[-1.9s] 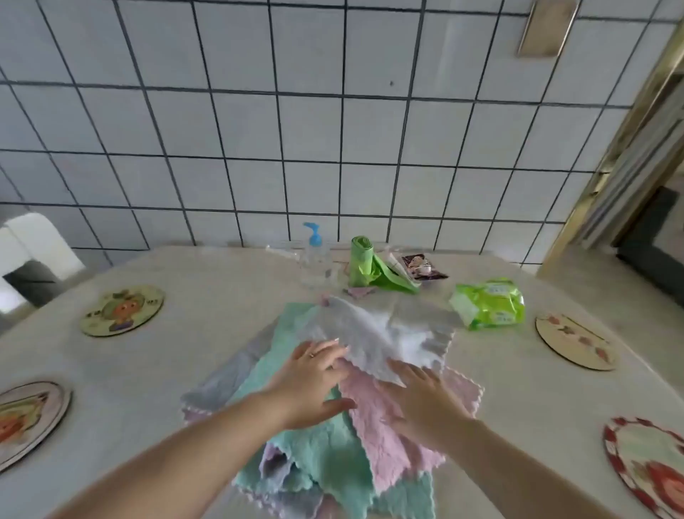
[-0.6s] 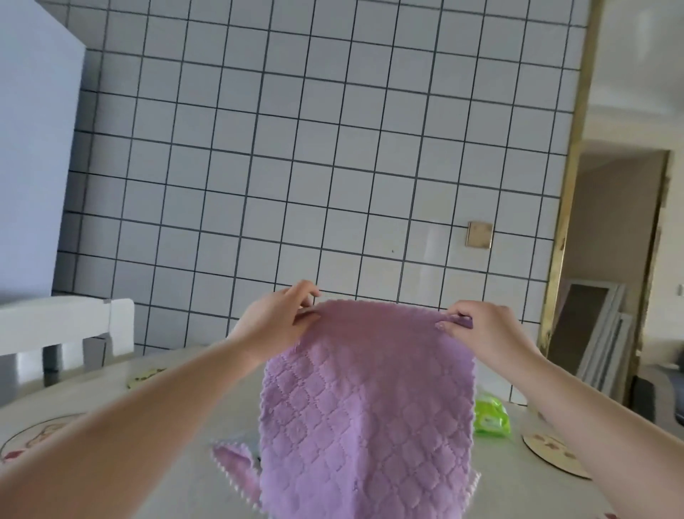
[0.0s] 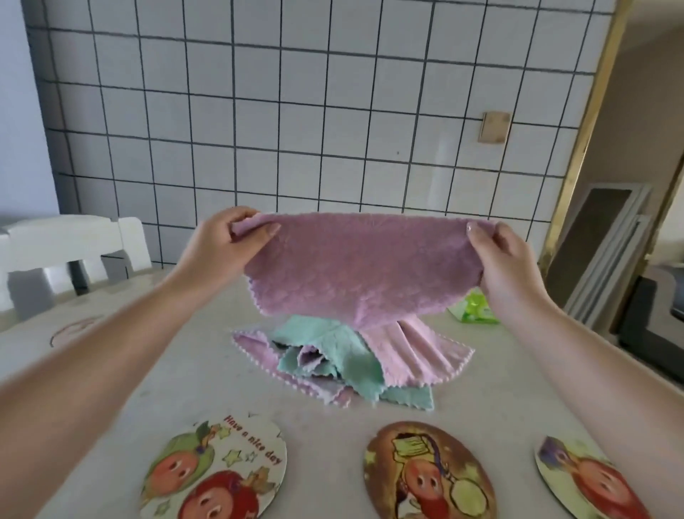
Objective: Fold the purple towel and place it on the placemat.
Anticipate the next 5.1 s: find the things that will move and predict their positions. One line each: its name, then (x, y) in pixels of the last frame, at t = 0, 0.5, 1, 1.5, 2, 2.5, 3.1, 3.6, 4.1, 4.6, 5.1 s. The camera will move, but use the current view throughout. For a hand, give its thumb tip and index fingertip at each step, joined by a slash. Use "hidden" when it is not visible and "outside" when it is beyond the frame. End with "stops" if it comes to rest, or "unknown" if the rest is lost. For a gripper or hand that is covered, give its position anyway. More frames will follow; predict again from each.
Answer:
purple towel with grey back: (366, 268) (357, 469) (357, 481) (355, 459) (352, 457) (353, 461) (347, 457) (351, 458) (338, 484) (256, 460) (233, 499)
left hand: (276, 224)/(278, 226) (279, 443)/(248, 465) (278, 431)/(272, 437) (284, 406)/(280, 406) (342, 450)/(355, 415) (308, 482)/(321, 435) outside/(363, 516) (344, 517)/(353, 518) (264, 489)/(276, 471) (205, 442)/(208, 388) outside/(188, 459)
right hand: (466, 221)/(460, 239) (465, 456)/(451, 465) (443, 431)/(441, 438) (431, 412)/(441, 428) (359, 457)/(354, 413) (398, 489)/(393, 436) (352, 410)/(343, 404) (350, 415)/(354, 418) (351, 405)/(329, 417) (293, 413)/(277, 381) (310, 479)/(281, 438)

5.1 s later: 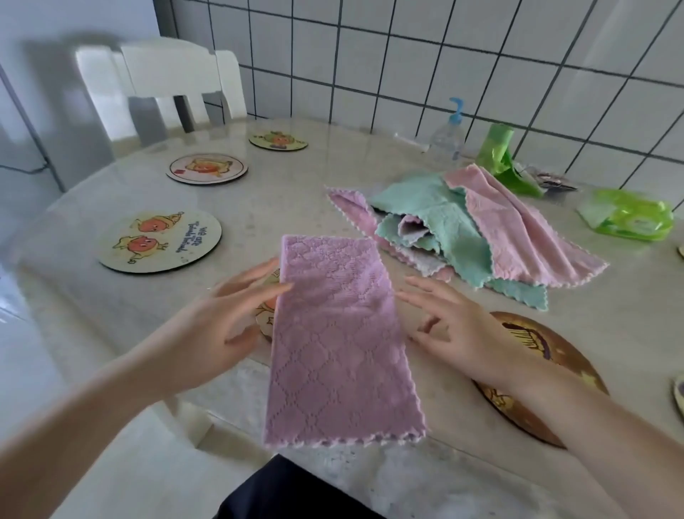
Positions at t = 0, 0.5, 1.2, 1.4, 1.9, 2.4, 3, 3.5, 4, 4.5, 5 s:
purple towel with grey back: (338, 326) (338, 327) (341, 305) (337, 316) (335, 310) (334, 313) (331, 314) (337, 311) (360, 240) (309, 155) (269, 138)
left hand: (261, 323)/(300, 282) (285, 358)/(309, 343) (293, 290)/(288, 238) (291, 288)/(297, 244) (291, 287)/(298, 257) (326, 311)/(334, 270) (285, 312)/(271, 268) (300, 323)/(308, 297) (329, 231)/(337, 189) (287, 153)/(290, 132) (245, 126)/(262, 116)
right hand: (409, 332)/(386, 289) (393, 353)/(383, 347) (398, 307)/(386, 315) (393, 295)/(384, 285) (374, 318)/(368, 282) (343, 308)/(336, 272) (371, 320)/(379, 274) (372, 328)/(377, 278) (395, 253)/(387, 218) (326, 146)/(325, 132) (276, 144)/(285, 126)

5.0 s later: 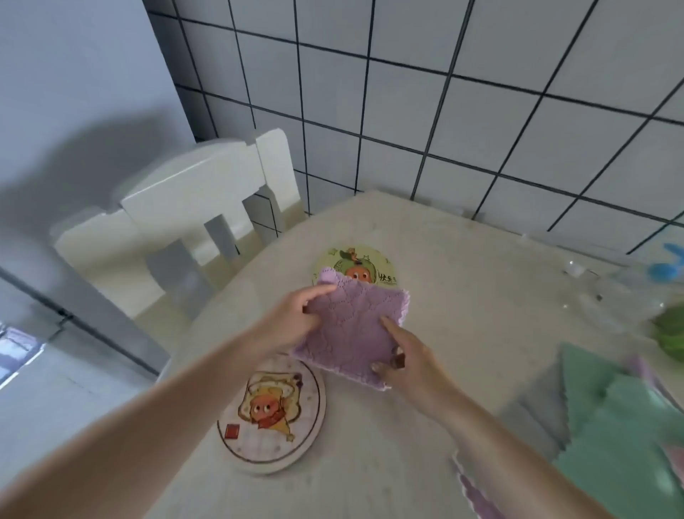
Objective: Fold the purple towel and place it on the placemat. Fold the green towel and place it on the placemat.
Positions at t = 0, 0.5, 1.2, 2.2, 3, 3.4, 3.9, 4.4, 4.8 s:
purple towel with grey back: (353, 327) (358, 277) (363, 275) (356, 281) stops
green towel with pink back: (675, 460) (675, 460) (675, 460) (675, 460) outside outside outside outside outside
left hand: (317, 317)/(338, 284) (326, 262)/(344, 239) (356, 280)/(345, 253) outside outside outside unknown
right hand: (369, 363)/(376, 310) (374, 298)/(379, 264) (367, 294)/(380, 265) outside outside unknown

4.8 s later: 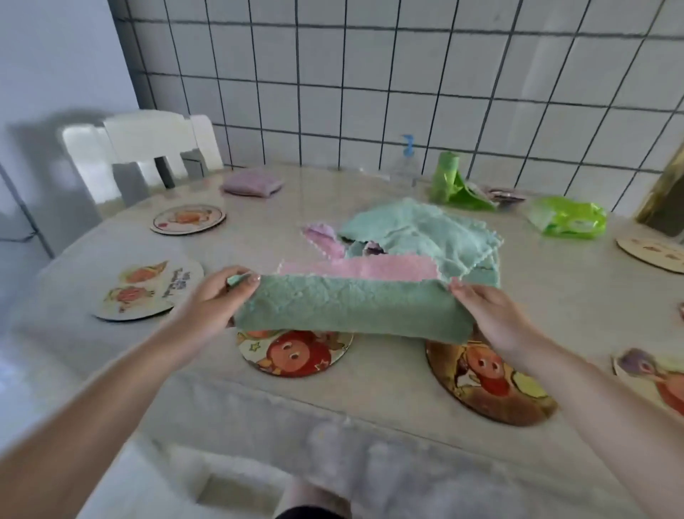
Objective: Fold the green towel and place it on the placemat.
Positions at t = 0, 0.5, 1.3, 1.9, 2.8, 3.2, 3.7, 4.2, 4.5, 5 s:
green towel with pink back: (355, 300) (357, 334) (362, 317) (360, 316) (359, 310) (345, 310) (352, 300) (336, 336) (314, 347) (309, 350)
left hand: (262, 275)/(271, 288) (269, 310)/(276, 319) (295, 272)/(288, 278) (295, 276)/(282, 260) (316, 327)/(309, 291) (351, 337)/(364, 329) (337, 336)/(343, 345) (286, 319)/(284, 296) (283, 325)/(281, 288) (257, 372)/(284, 351)
right hand: (444, 280)/(434, 305) (441, 344)/(433, 323) (441, 285)/(445, 301) (445, 279)/(446, 281) (409, 317)/(408, 292) (356, 284)/(354, 283) (360, 268)/(365, 271) (358, 294)/(329, 271) (342, 316)/(334, 284) (380, 367)/(346, 344)

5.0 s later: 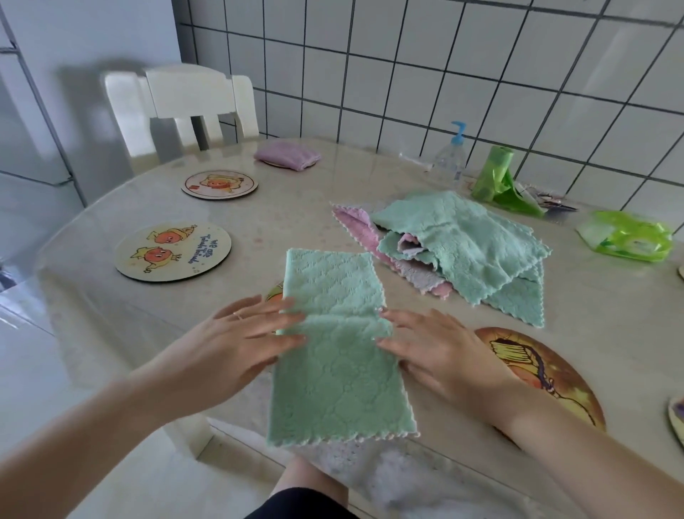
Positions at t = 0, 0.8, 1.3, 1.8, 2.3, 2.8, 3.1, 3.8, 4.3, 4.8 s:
green towel with pink back: (338, 342) (347, 320) (344, 305) (344, 314) (342, 312) (341, 308) (346, 305) (338, 229) (260, 185) (226, 180)
left hand: (279, 355)/(308, 337) (285, 325)/(284, 298) (302, 284)/(315, 266) (330, 280)/(335, 251) (327, 295)/(314, 262) (300, 293)/(307, 278) (299, 293)/(314, 271) (302, 231)/(317, 209) (222, 183)/(246, 164) (189, 170)/(214, 164)
right hand: (406, 368)/(374, 339) (392, 335)/(384, 327) (386, 302)/(373, 291) (350, 287)/(353, 262) (363, 305)/(370, 273) (373, 319)/(377, 280) (370, 315)/(380, 275) (366, 240)/(362, 224) (279, 184)/(278, 176) (237, 183)/(245, 180)

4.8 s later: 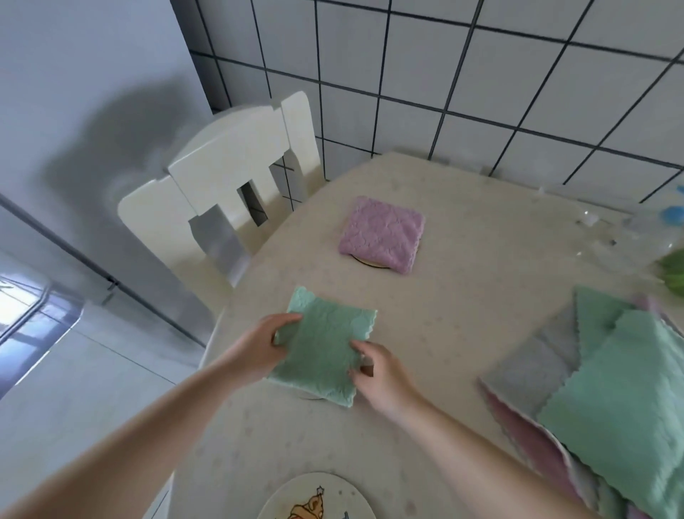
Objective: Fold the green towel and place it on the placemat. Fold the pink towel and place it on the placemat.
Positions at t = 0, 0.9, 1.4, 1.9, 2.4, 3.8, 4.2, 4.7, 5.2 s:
green towel with pink back: (324, 345) (325, 347) (298, 343) stops
pink towel with green back: (636, 407) (636, 407) (636, 407) (636, 407) (647, 409) (665, 436) outside outside outside
left hand: (276, 347)/(301, 315) (314, 357)/(311, 322) (396, 380)/(421, 381) outside/(654, 512) outside outside outside outside outside
right hand: (347, 370)/(348, 339) (332, 370)/(345, 329) (423, 371)/(409, 364) outside outside outside outside outside outside

